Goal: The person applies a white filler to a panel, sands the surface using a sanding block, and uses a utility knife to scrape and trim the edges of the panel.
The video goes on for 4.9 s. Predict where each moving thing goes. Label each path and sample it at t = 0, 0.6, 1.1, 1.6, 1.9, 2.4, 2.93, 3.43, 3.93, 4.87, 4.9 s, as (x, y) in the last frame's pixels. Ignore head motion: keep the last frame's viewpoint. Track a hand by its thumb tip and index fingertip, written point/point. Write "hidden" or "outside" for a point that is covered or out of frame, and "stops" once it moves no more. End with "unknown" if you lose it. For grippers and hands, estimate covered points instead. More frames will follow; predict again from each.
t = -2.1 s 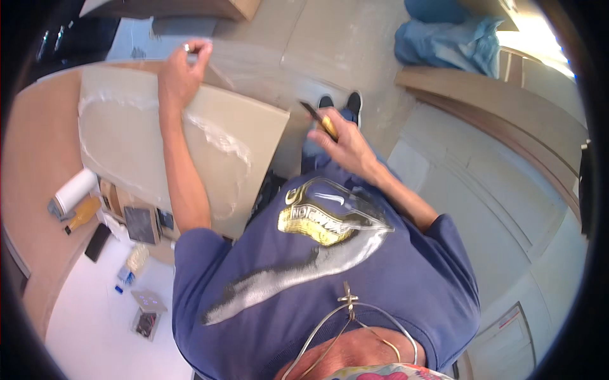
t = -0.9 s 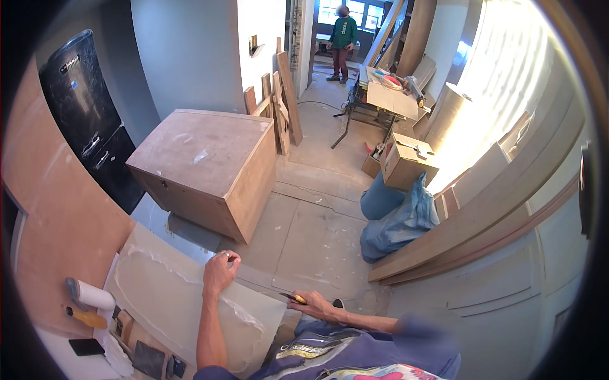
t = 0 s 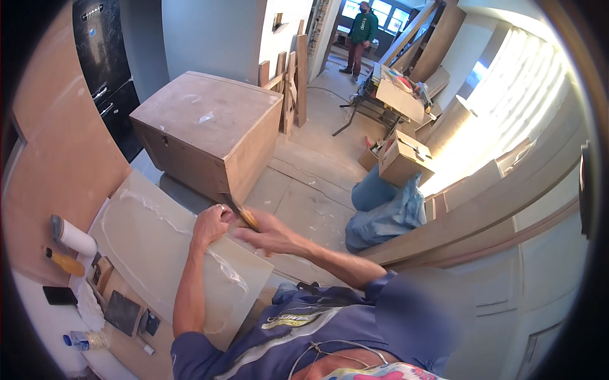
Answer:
yellow utility knife: (247, 219) (281, 261) (278, 260) (265, 178) (254, 198) (265, 208) (312, 227) (310, 169) (290, 271) (293, 301) (293, 302)
right hand: (234, 232)/(227, 220) (274, 270)/(274, 265) (272, 269)/(274, 263) (278, 126)/(245, 85) (262, 157)/(237, 129) (272, 165)/(250, 136) (300, 216)/(289, 207) (304, 165)/(281, 139) (279, 278)/(272, 269) (292, 303)/(287, 301) (292, 304)/(287, 302)

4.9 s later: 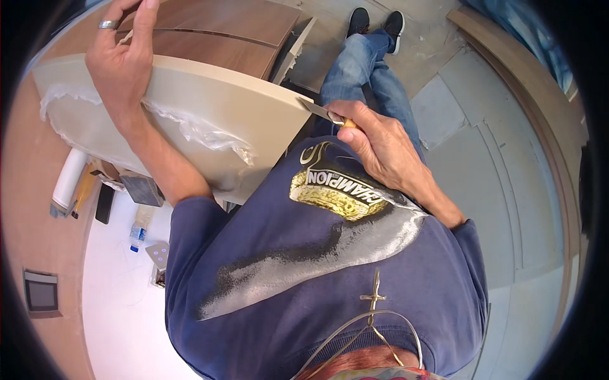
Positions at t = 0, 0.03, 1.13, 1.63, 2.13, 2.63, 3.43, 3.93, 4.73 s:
yellow utility knife: (341, 120) (341, 120) (358, 140) (354, 147) (355, 148) (354, 150) (360, 97) (167, 77) (172, 198)
left hand: (150, 0)/outside (150, 2)/outside (171, 7)/outside (181, 12)/(184, 2) (184, 14)/(186, 4) (183, 12)/(187, 2) outside outside outside
right hand: (338, 133)/(331, 111) (338, 134)/(331, 113) (348, 114)/(335, 141) (340, 120)/(335, 147) (339, 123)/(337, 148) (340, 124)/(335, 151) (336, 119)/(327, 91) (159, 117)/(138, 92) (163, 181)/(135, 205)

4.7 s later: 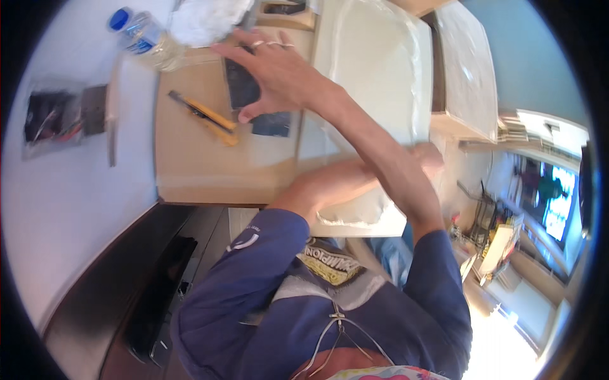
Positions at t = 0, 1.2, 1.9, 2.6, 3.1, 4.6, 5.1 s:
wooden sanding block with dark face: (244, 85) (388, 220) (384, 232) (388, 226) (386, 230) (383, 230) (364, 231)
left hand: (433, 178)/(430, 173) (417, 154)/(409, 144) (418, 159)/(414, 150) (417, 159)/(415, 149) (419, 160)/(416, 150) (422, 161)/(418, 153) (416, 155)/(415, 149)
right hand: (242, 107)/(216, 49) (393, 229)/(396, 202) (401, 237)/(394, 211) (404, 229)/(398, 206) (397, 233)/(398, 210) (371, 250)/(394, 224) (372, 234)/(381, 219)

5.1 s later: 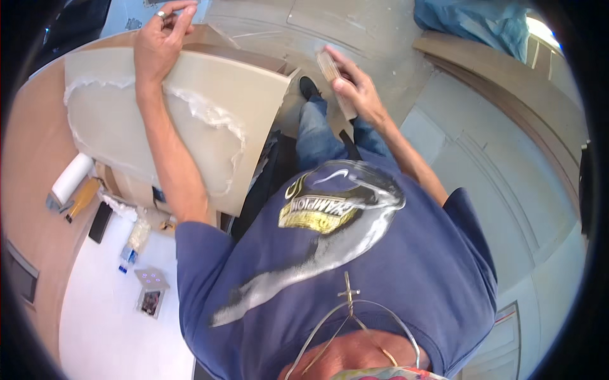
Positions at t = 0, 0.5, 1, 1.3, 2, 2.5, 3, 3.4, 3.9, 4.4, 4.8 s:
wooden sanding block with dark face: (336, 84) (356, 66) (353, 55) (344, 38) (139, 213) (152, 220) (165, 219) (165, 222) (161, 217) stops
left hand: (192, 14)/(192, 10) (273, 88)/(274, 74) (241, 83)/(243, 70) (244, 79)/(238, 58) (149, 226)/(144, 214) (166, 229)/(167, 228) (184, 233)/(186, 237) (185, 236)/(187, 244) (216, 233)/(216, 243) (208, 228)/(206, 232) (207, 222)/(202, 223)
right hand: (332, 84)/(328, 49) (358, 63)/(359, 33) (360, 46)/(353, 22) (353, 31)/(335, 8) (252, 31)/(239, 6) (107, 34)/(112, 23) (84, 51)/(91, 48) (84, 65)/(93, 58) (95, 51)/(95, 44) (204, 74)/(188, 51) (148, 44)/(154, 38)

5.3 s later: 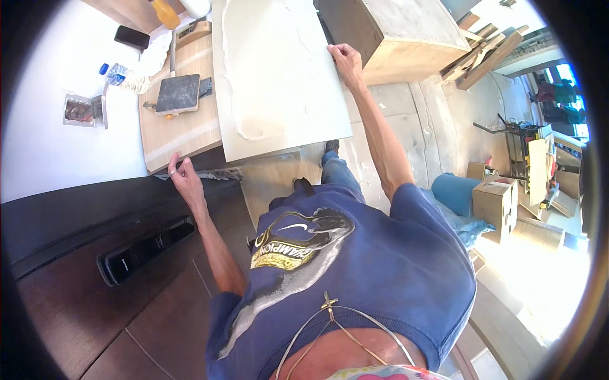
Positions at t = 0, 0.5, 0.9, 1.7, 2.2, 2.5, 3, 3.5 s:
small folded gray sandpaper: (206, 87) (206, 87) (206, 87) (202, 89) (203, 52) (220, 50) (370, 82) (345, 123)
left hand: (186, 159)/(175, 154) (233, 134)/(221, 115) (244, 60)/(237, 42) (198, 100)/(166, 84) (185, 96)/(151, 94) (204, 64)/(193, 59) (328, 47)/(325, 41) (250, 22)/(245, 18)
right hand: (330, 47)/(331, 53) (341, 42)/(333, 35) (379, 61)/(304, 45) (204, 101)/(196, 75) (211, 54)/(212, 51) (236, 50)/(230, 49) (375, 72)/(371, 65) (346, 116)/(345, 113)

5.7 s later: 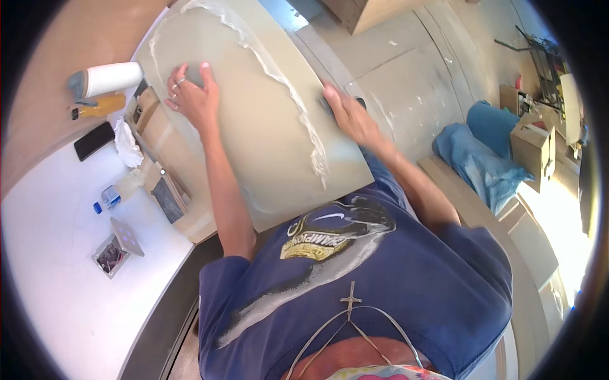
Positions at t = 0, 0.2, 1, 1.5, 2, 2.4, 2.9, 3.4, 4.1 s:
small folded gray sandpaper: (327, 104) (256, 8) (257, 11) outside outside outside (258, 16) outside outside
right hand: (327, 87)/(323, 79) outside/(258, 8) outside/(252, 1) outside outside outside outside/(255, 7) outside outside

